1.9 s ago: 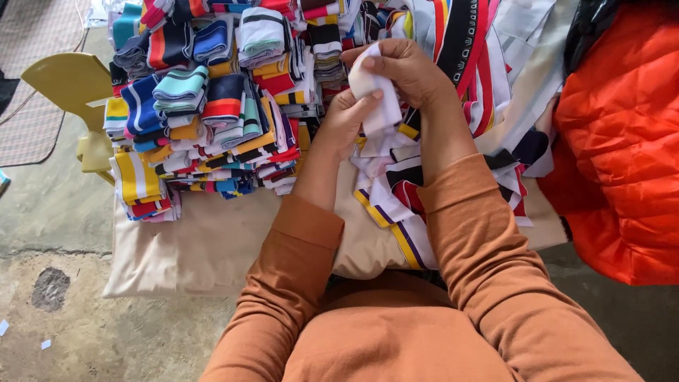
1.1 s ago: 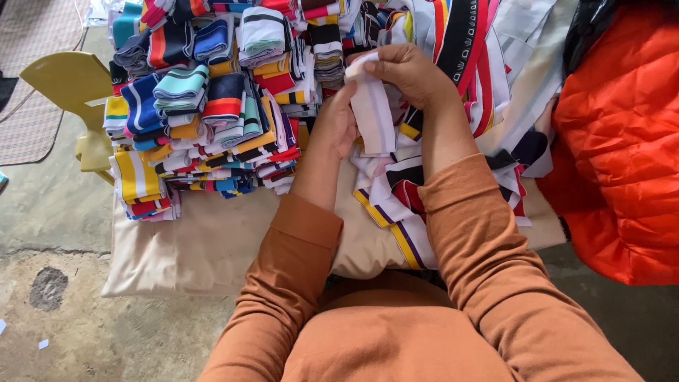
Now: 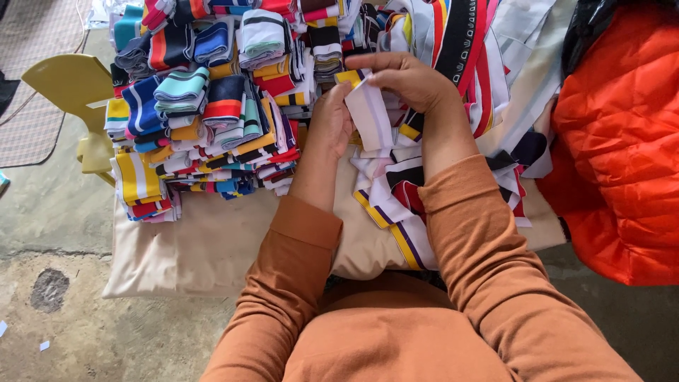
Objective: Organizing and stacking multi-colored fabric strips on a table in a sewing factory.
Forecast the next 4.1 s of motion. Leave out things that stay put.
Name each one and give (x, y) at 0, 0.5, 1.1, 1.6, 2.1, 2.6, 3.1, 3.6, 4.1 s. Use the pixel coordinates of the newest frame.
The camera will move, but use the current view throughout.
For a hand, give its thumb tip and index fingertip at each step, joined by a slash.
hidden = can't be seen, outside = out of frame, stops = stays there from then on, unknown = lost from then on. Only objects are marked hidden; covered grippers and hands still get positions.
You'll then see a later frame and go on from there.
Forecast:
white fabric strip with yellow and purple stripes: (367, 104) (367, 96) (369, 95) (368, 99) (367, 94) (366, 93) (366, 95) (367, 94) (375, 92)
left hand: (346, 81)/(354, 82) (357, 80)/(362, 67) (357, 84)/(363, 88) (335, 76)/(352, 78) (350, 80)/(355, 74) (345, 76)/(350, 70) (346, 77)/(351, 73) (347, 77)/(350, 63) (365, 86)/(367, 77)
right hand: (368, 78)/(345, 64) (363, 74)/(356, 77) (363, 74)/(353, 67) (365, 80)/(351, 73) (373, 53)/(356, 46) (363, 81)/(366, 68) (366, 74)/(362, 72) (370, 54)/(361, 71) (367, 64)/(359, 59)

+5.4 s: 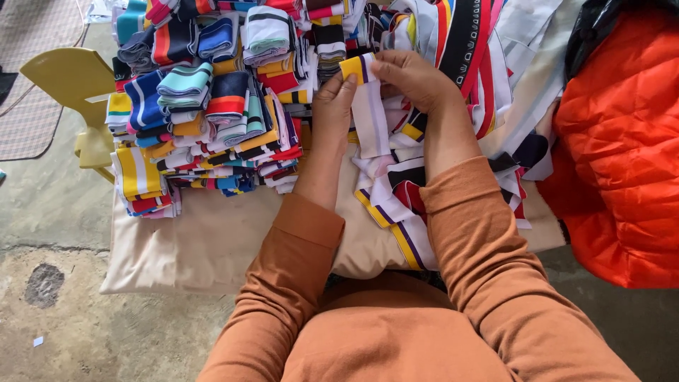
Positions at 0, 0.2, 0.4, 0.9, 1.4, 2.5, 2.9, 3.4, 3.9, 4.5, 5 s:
left hand: (354, 77)/(354, 67) (359, 77)/(358, 67) (361, 79)/(366, 78) (356, 81)/(360, 82) (338, 82)/(347, 78) (339, 69)/(354, 58) (343, 70)/(357, 86) (353, 76)/(359, 69) (359, 82)/(364, 83) (355, 79)/(360, 83) (371, 84)/(377, 85)
right hand: (369, 64)/(360, 69) (369, 72)/(364, 69) (370, 68)/(364, 63) (369, 78)/(360, 72) (368, 87)/(359, 80) (371, 65)/(366, 68) (372, 61)/(367, 69) (374, 57)/(369, 67) (369, 64)/(368, 74) (367, 66)/(364, 70) (370, 57)/(366, 61)

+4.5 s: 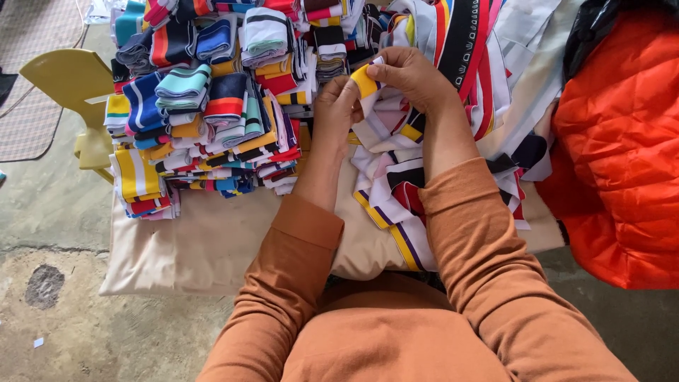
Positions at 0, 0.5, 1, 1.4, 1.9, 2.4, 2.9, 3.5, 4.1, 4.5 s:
left hand: (354, 80)/(359, 83) (370, 85)/(376, 86) (358, 79)/(367, 79) (341, 71)/(355, 74) (353, 77)/(357, 71) (364, 84)/(370, 82) (352, 79)/(354, 76) (349, 79)/(352, 78) (370, 87)/(370, 77) (369, 86)/(376, 87)
right hand: (366, 67)/(363, 71) (369, 58)/(365, 62) (366, 68)/(364, 65) (369, 73)/(359, 69) (376, 55)/(363, 67) (367, 62)/(366, 63) (366, 73)/(357, 68) (378, 65)/(356, 51) (369, 65)/(367, 65) (371, 59)/(372, 60)

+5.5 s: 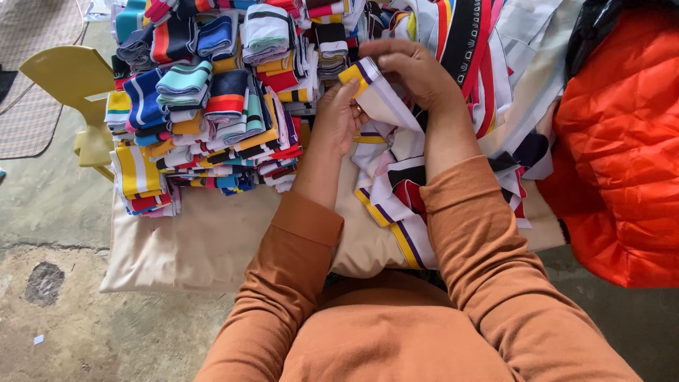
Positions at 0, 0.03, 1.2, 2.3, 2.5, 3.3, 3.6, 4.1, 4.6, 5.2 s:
left hand: (357, 79)/(359, 77) (357, 78)/(358, 76) (357, 75)/(368, 85) (361, 78)/(363, 71) (373, 84)/(381, 80) (367, 82)/(372, 77) (365, 82)/(370, 82) (334, 66)/(361, 74) (349, 77)/(354, 79) (368, 82)/(372, 76)
right hand: (380, 62)/(360, 49) (381, 57)/(361, 49) (370, 56)/(361, 54) (369, 64)/(361, 73) (374, 52)/(369, 60) (377, 48)/(370, 54) (373, 53)/(367, 58) (368, 74)/(358, 66) (376, 55)/(362, 40) (371, 62)/(366, 63)

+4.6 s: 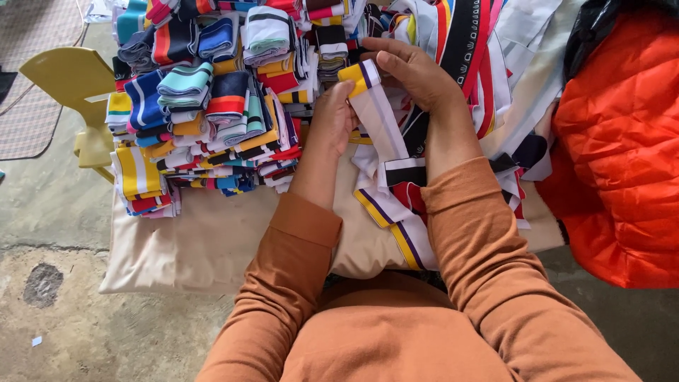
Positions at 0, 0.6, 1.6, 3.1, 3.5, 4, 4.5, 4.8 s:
white fabric strip with yellow and purple stripes: (371, 104) (378, 100) (376, 86) (371, 108) (370, 112) (376, 108) (380, 83) (368, 78)
left hand: (350, 79)/(354, 80) (368, 84)/(372, 78) (369, 88)/(386, 76) (343, 69)/(364, 71) (356, 82)/(360, 83) (369, 87)/(359, 61) (379, 101)/(389, 83) (368, 102)/(394, 91)
right hand: (377, 57)/(362, 41) (372, 64)/(367, 65) (394, 42)/(384, 32) (368, 73)/(356, 61) (378, 85)/(353, 67) (370, 71)/(366, 73) (394, 40)/(388, 36) (405, 30)/(394, 20)

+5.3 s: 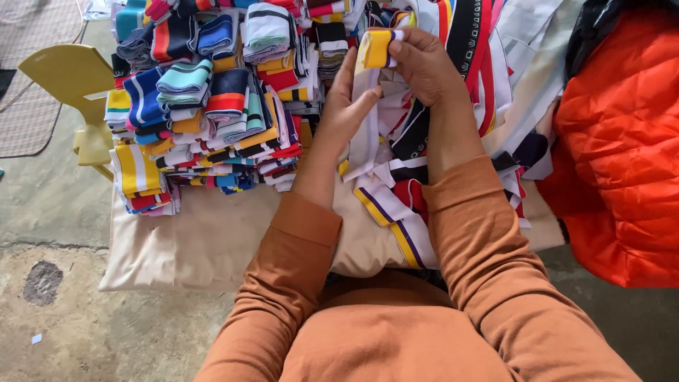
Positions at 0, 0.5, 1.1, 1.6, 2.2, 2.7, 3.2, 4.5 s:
white fabric strip with yellow and purple stripes: (367, 87) (369, 96) (363, 109) (361, 102) (366, 105) (370, 98) (367, 98) (372, 92)
left hand: (378, 89)/(351, 47) (366, 77)/(377, 76) (332, 68)/(359, 67) (352, 73)/(366, 64) (357, 73)/(361, 68) (363, 79)/(367, 75) (352, 76)/(359, 83) (365, 79)/(365, 67)
right hand: (391, 44)/(385, 35) (368, 54)/(364, 57) (367, 78)/(356, 66) (379, 49)/(357, 54) (368, 67)/(361, 77) (372, 54)/(366, 62) (369, 68)/(368, 65) (372, 60)/(364, 61)

